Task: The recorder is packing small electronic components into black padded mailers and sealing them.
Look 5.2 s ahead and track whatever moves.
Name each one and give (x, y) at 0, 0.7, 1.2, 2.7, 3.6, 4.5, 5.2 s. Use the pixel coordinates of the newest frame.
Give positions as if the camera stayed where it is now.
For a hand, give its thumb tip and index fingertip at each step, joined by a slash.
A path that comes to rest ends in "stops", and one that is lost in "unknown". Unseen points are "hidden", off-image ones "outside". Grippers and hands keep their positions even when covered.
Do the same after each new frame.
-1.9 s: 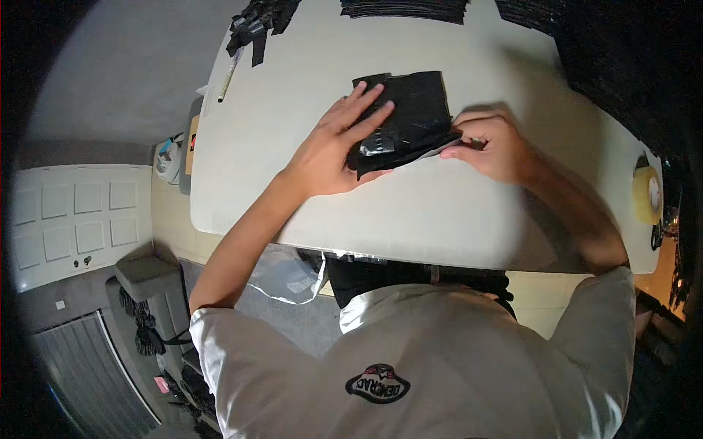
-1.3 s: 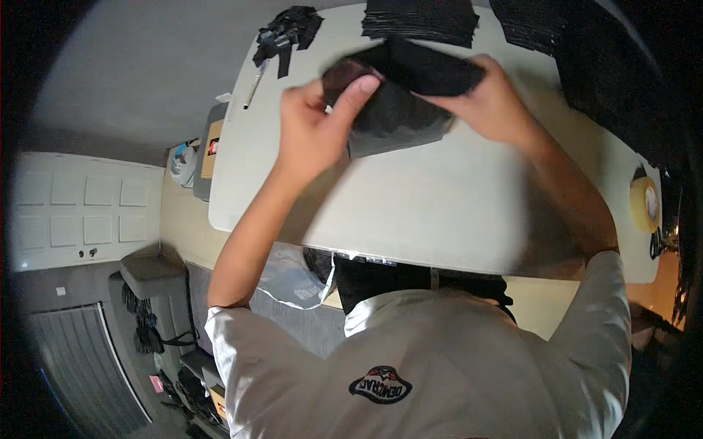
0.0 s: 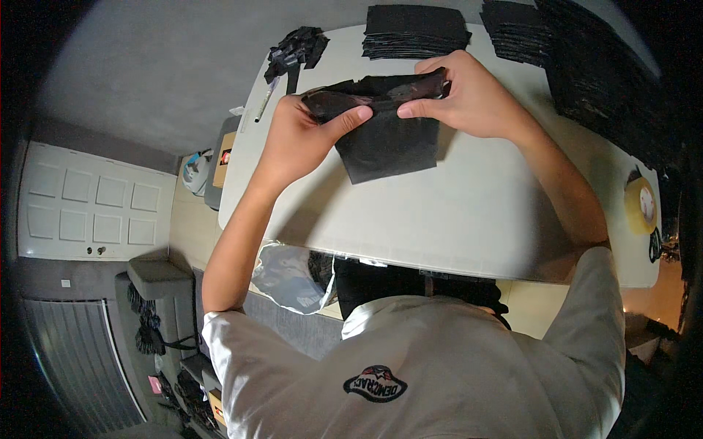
black padded mailer: (387, 124) (388, 133) (384, 130) (376, 130) (378, 125) (363, 132) (363, 132)
left hand: (370, 113)/(361, 113) (367, 129)/(351, 123) (350, 123)/(341, 116) (356, 167)/(341, 173) (356, 144)/(348, 143) (352, 145)/(347, 118) (358, 146)/(357, 119)
right hand: (403, 117)/(409, 87) (418, 137)/(423, 113) (408, 107)/(420, 97) (406, 160)/(420, 152) (414, 133)/(404, 109) (356, 142)/(359, 109) (361, 135)/(363, 103)

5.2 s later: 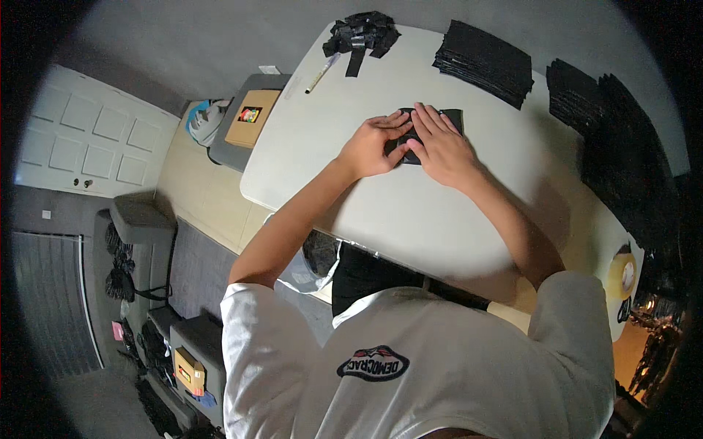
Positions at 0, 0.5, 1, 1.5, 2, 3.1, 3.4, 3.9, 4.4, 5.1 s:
black padded mailer: (413, 138) (445, 118) (438, 121) (424, 139) (424, 138) (425, 133) (425, 132) (425, 131) (425, 134) (416, 132)
left hand: (404, 150)/(410, 124) (441, 124)/(433, 97) (443, 131)/(440, 106) (415, 100)/(419, 91) (403, 153)/(389, 149) (402, 160)/(389, 151) (402, 161)/(386, 152) (404, 161)/(388, 151) (406, 154)/(407, 117) (406, 144)/(406, 116)
right hand: (411, 142)/(420, 111) (414, 142)/(412, 110) (415, 145)/(414, 110) (426, 127)/(426, 107) (431, 135)/(430, 123) (445, 168)/(446, 146) (446, 161)/(455, 137) (447, 152)/(455, 130) (444, 147)/(437, 110) (422, 140)/(425, 108)

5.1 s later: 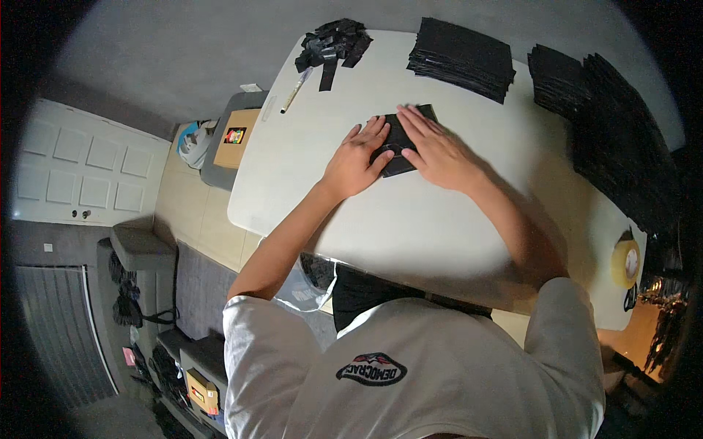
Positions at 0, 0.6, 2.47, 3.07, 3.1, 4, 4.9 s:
black padded mailer: (398, 140) (400, 141) (423, 143) (412, 153) (413, 153) (403, 146) (408, 142)
left hand: (388, 154)/(386, 125) (386, 151)/(386, 124) (417, 128)/(416, 104) (412, 122)/(402, 100) (410, 125)/(401, 101) (386, 139)/(387, 111) (259, 235)/(273, 232)
right hand: (404, 148)/(404, 115) (410, 145)/(407, 114) (427, 146)/(417, 130) (420, 142)/(414, 133) (419, 141)/(412, 130) (426, 141)/(396, 129) (424, 136)/(407, 125)

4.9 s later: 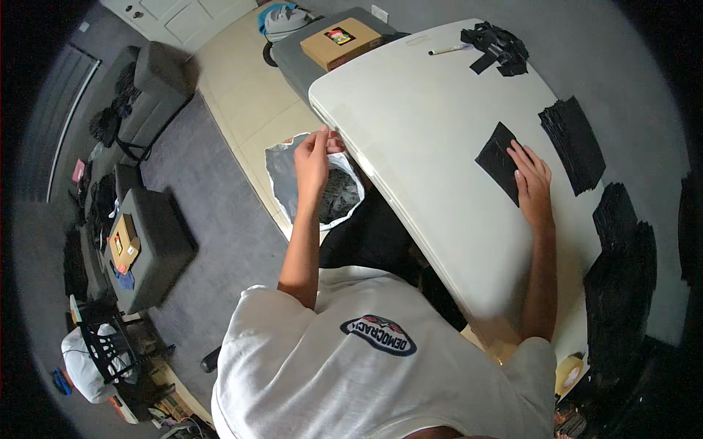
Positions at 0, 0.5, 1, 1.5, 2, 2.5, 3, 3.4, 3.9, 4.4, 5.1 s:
small piece of clear tape: (335, 137) (334, 125) (512, 160) (515, 154) (513, 154) (524, 151) (507, 156) (533, 153) (509, 153) (513, 157) (506, 155)
left hand: (324, 127)/(336, 135) (333, 110)/(332, 117) (496, 186)/(506, 167) (492, 176)/(505, 155) (491, 175)/(504, 154) (492, 166)/(508, 146) (500, 154)/(498, 156) (495, 151)/(507, 141) (484, 151)/(507, 129) (487, 150)/(505, 141) (477, 154)/(491, 159)
right hand: (518, 169)/(511, 151) (514, 170)/(507, 149) (508, 167)/(505, 147) (520, 163)/(521, 145) (518, 159)/(517, 157) (539, 156)/(538, 156) (514, 159)/(514, 159) (542, 152)/(540, 150) (512, 162)/(508, 160) (511, 161)/(508, 165) (509, 164)/(517, 158)

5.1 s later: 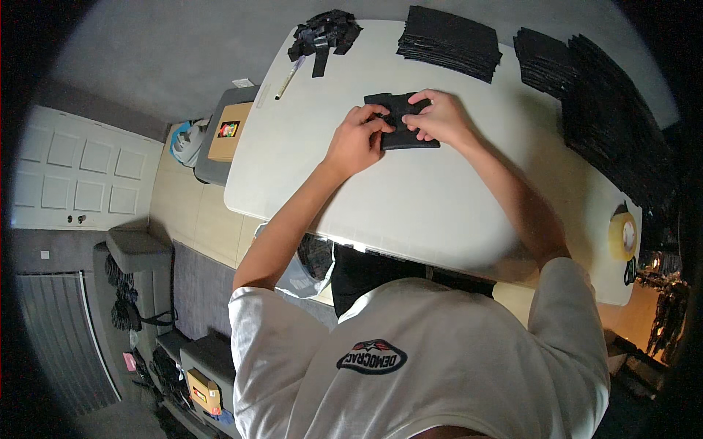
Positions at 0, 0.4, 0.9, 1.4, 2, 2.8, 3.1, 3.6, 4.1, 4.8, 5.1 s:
black padded mailer: (399, 122) (391, 121) (395, 121) (395, 122) (396, 136) (409, 148) (438, 123) (420, 122) (393, 143) (416, 144) (447, 99)
left hand: (374, 138)/(388, 131) (376, 127)/(380, 104) (377, 130)/(376, 99) (373, 125)/(373, 95) (360, 124)/(362, 112) (380, 111)/(373, 94) (434, 132)/(429, 108) (408, 131)/(412, 109) (366, 95)/(376, 89) (395, 119)/(387, 117) (414, 60)/(423, 68)
right hand: (405, 119)/(412, 106) (395, 133)/(391, 103) (388, 162)/(394, 111) (411, 157)/(403, 132) (410, 168)/(414, 157) (413, 118)/(414, 103) (388, 160)/(386, 117) (387, 165)/(381, 125) (382, 173)/(385, 126) (459, 165)/(458, 139) (486, 134)/(483, 115)

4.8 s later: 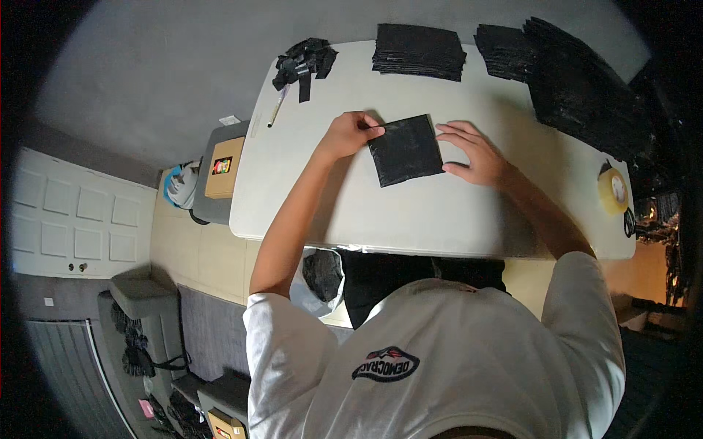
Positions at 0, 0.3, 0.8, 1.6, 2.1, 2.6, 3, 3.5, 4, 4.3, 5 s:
black padded mailer: (405, 150) (428, 102) (498, 33) (496, 32) (505, 41) stops
black padded mailer: (420, 43) (420, 43) (420, 43) (420, 43) (420, 43) (420, 43) (443, 37) (472, 39) (352, 151) (336, 158) (358, 154)
left hand: (383, 132)/(374, 132) (391, 74)/(400, 80) (471, 8)/(459, 15) (477, 9)/(468, 28) (428, 58)/(418, 47) (437, 59)/(433, 51) (454, 64)/(449, 60) (449, 59)/(451, 53) (299, 147)/(306, 133) (294, 151)/(303, 135) (357, 126)/(339, 109)
right hand: (447, 163)/(442, 139) (467, 131)/(461, 114) (454, 130)/(447, 111) (447, 132)/(439, 110) (462, 130)/(455, 115) (464, 128)/(456, 113) (461, 129)/(452, 114) (462, 130)/(453, 115) (472, 124)/(463, 111) (386, 174)/(373, 163) (345, 177)/(331, 146)

